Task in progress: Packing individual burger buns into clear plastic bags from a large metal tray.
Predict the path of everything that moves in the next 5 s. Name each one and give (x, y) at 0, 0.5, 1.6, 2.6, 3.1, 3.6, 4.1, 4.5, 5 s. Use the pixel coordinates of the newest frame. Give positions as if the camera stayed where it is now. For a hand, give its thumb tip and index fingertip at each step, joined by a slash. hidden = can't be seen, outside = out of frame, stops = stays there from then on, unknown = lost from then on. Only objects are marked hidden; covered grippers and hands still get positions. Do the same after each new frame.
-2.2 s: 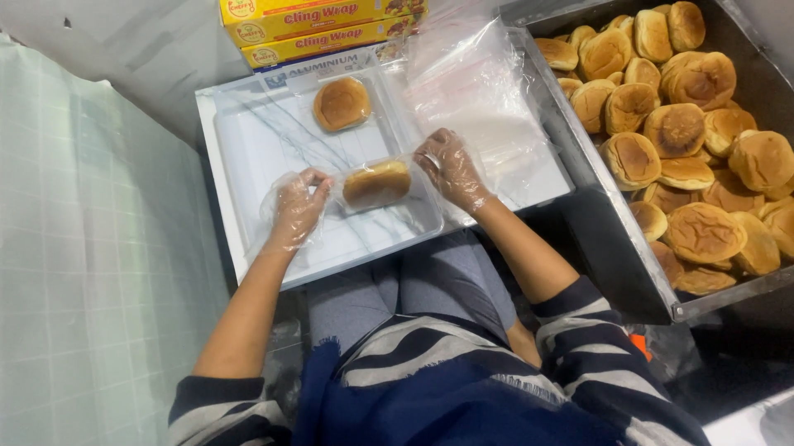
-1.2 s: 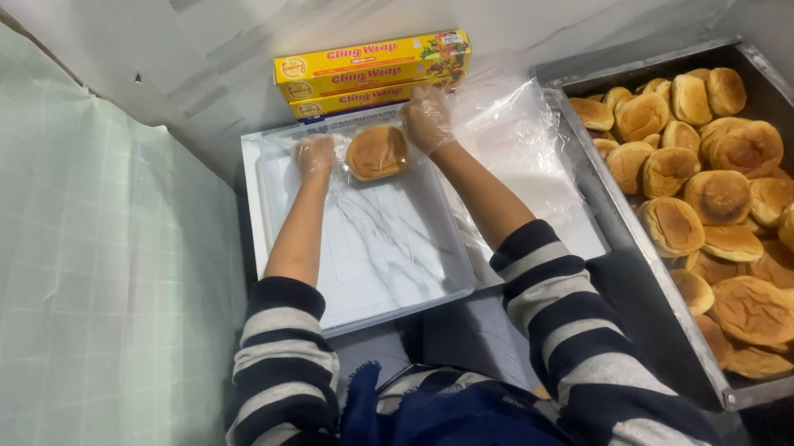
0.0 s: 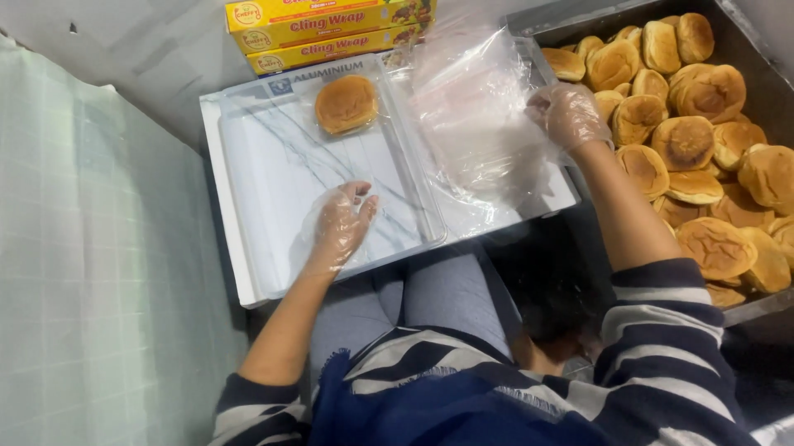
clear plastic bag: hidden hidden hidden hidden (470, 133) (471, 136) (484, 132) (495, 118) (489, 127)
left hand: (373, 199)/(369, 188) (382, 203)/(376, 198) (393, 207)/(387, 202) (394, 214)/(387, 208) (390, 214)/(383, 209) (390, 215)/(383, 210) (391, 210)/(387, 204) (455, 157)/(442, 137) (451, 121)/(450, 110)
right hand: (528, 110)/(528, 107) (476, 142)/(520, 107) (514, 320)/(520, 323) (486, 218)/(479, 207) (487, 134)/(515, 109) (489, 132)/(507, 119) (533, 102)/(535, 95) (542, 89)/(559, 68) (540, 87)/(517, 96)

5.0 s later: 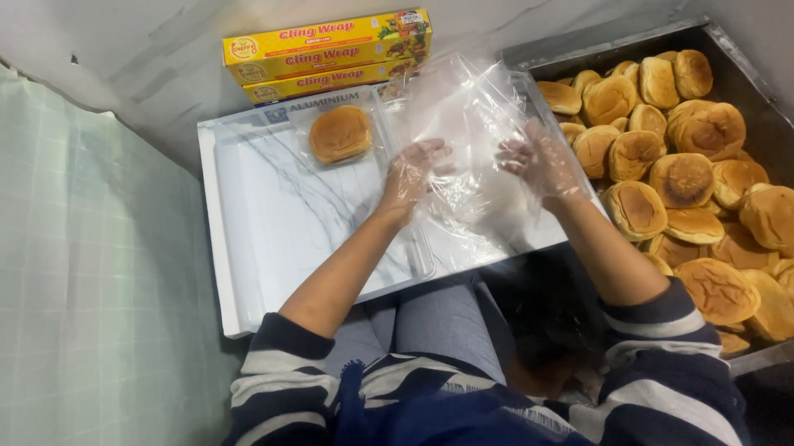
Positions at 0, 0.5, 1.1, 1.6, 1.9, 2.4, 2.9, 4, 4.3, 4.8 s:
clear plastic bag: (475, 161) (477, 176) (472, 176) (477, 163) (470, 168) (470, 168) (470, 168) (465, 179) (464, 183) (455, 188)
left hand: (438, 152)/(440, 140) (438, 178)/(451, 169) (435, 173)/(440, 166) (439, 176)/(420, 137) (533, 274)/(537, 255) (557, 294)/(559, 271) (561, 370)/(562, 352) (428, 128)/(444, 128) (426, 133)/(446, 132) (410, 141)/(444, 138)
right hand: (529, 121)/(508, 128) (515, 154)/(517, 144) (510, 158)/(513, 151) (522, 128)/(518, 117) (583, 57)/(594, 48) (600, 59)/(607, 49) unknown

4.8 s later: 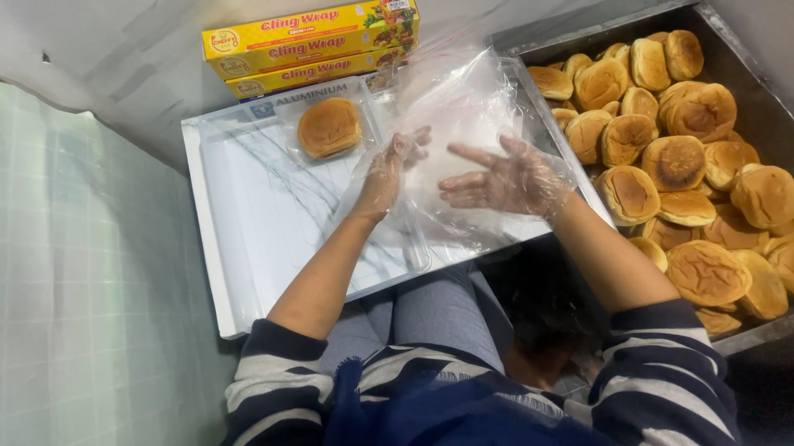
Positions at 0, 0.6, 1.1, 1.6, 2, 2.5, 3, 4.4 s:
golden burger bun: (628, 195) (628, 195) (628, 195) (628, 195) (628, 195) (628, 195) (613, 194) (435, 164)
clear plastic bag: (440, 180) (439, 189) (433, 189) (435, 192) (430, 193) (431, 194) (429, 192) (440, 189)
left hand: (393, 132)/(429, 128) (405, 133)/(427, 122) (374, 130)/(391, 134) (370, 131)/(388, 133) (369, 133)/(388, 135) (370, 133)/(388, 137) (369, 133)/(387, 136) (396, 145)/(419, 144)
right hand: (504, 135)/(449, 143) (483, 151)/(431, 159) (490, 143)/(445, 141) (619, 90)/(612, 89) (656, 168)/(666, 201) (638, 167)/(643, 183) (622, 183)/(634, 174) (457, 144)/(450, 134)

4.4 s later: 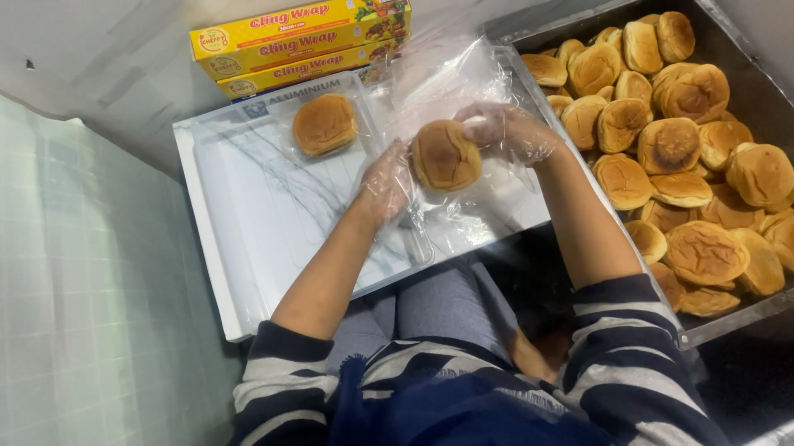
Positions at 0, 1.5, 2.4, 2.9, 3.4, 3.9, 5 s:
golden burger bun: (445, 155) (416, 182) (415, 191) (416, 186) (414, 189) (414, 189) (344, 184)
clear plastic bag: (447, 180) (420, 192) (418, 193) (417, 188) (414, 191) (414, 191) (341, 187)
left hand: (399, 138)/(420, 136) (385, 145)/(382, 146) (371, 152)/(372, 157) (370, 150)/(370, 163) (364, 158)/(363, 168) (397, 172)/(395, 174) (328, 176)/(328, 178)
right hand: (462, 134)/(454, 124) (450, 148)/(455, 154) (461, 156)/(462, 148) (462, 151)/(462, 154) (451, 142)/(447, 152) (448, 143)/(445, 151) (465, 148)/(462, 149)

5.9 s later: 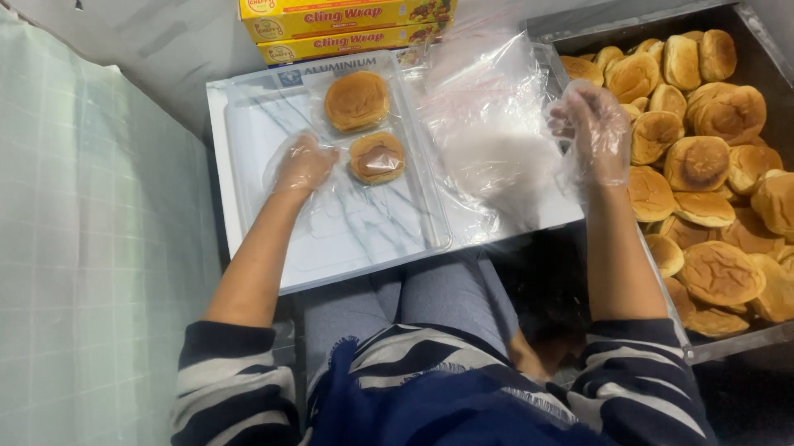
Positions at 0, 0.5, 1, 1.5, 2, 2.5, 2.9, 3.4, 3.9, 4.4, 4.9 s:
clear plastic bag: hidden (494, 149) (494, 150) (494, 147) (495, 148) (509, 146) (518, 151) (513, 154) (504, 157) (503, 159) (499, 161)
left hand: (335, 150)/(318, 145) (460, 129)/(456, 116) (468, 126)/(467, 111) (457, 120)/(458, 104) (469, 133)/(457, 110) (461, 113)/(472, 94) (477, 137)/(490, 120) (474, 136)/(488, 120) (476, 115)/(484, 116) (468, 111)/(481, 101) (455, 103)/(478, 105)
right hand: (568, 94)/(565, 94) (527, 143)/(522, 134) (512, 152)/(523, 140) (532, 141)/(535, 145) (487, 175)/(486, 170) (550, 128)/(551, 130) (555, 127)/(563, 119) (557, 121)/(564, 119) (552, 132)/(537, 119) (559, 150)/(528, 118) (554, 146)/(520, 125)

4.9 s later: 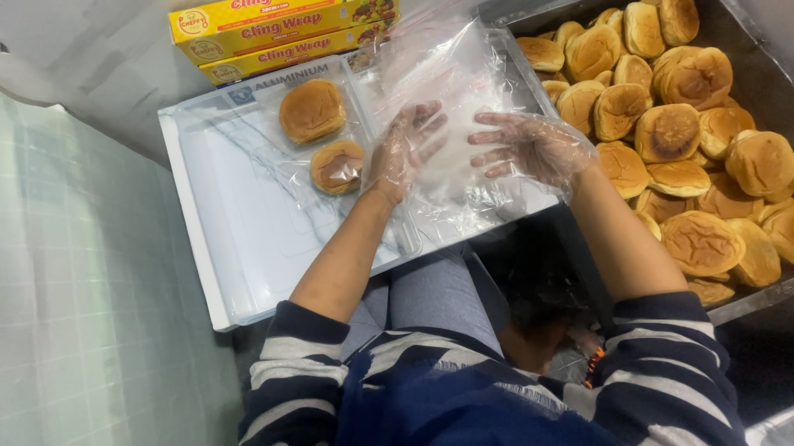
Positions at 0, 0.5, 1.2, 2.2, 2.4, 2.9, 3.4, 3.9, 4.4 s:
golden burger bun: (622, 110) (622, 110) (622, 110) (625, 120) (634, 98) (573, 76) (496, 125) (466, 143) (437, 118)
clear plastic bag: (457, 161) (452, 165) (446, 168) (444, 164) (444, 163) (441, 157) (445, 148) (459, 159) (451, 142)
left hand: (403, 107)/(427, 106) (402, 116)/(421, 117) (404, 114)/(418, 120) (396, 115)/(411, 116) (396, 116)/(413, 115) (387, 113)/(405, 111) (382, 105)/(403, 92) (417, 121)/(440, 117) (422, 119)/(416, 110)
right hand: (508, 141)/(474, 121) (514, 115)/(480, 112) (623, 138)/(627, 67) (651, 130)/(640, 105) (642, 111)/(655, 86) (595, 63)/(590, 60) (513, 105)/(505, 95) (499, 137)/(488, 116) (545, 70)/(496, 91)

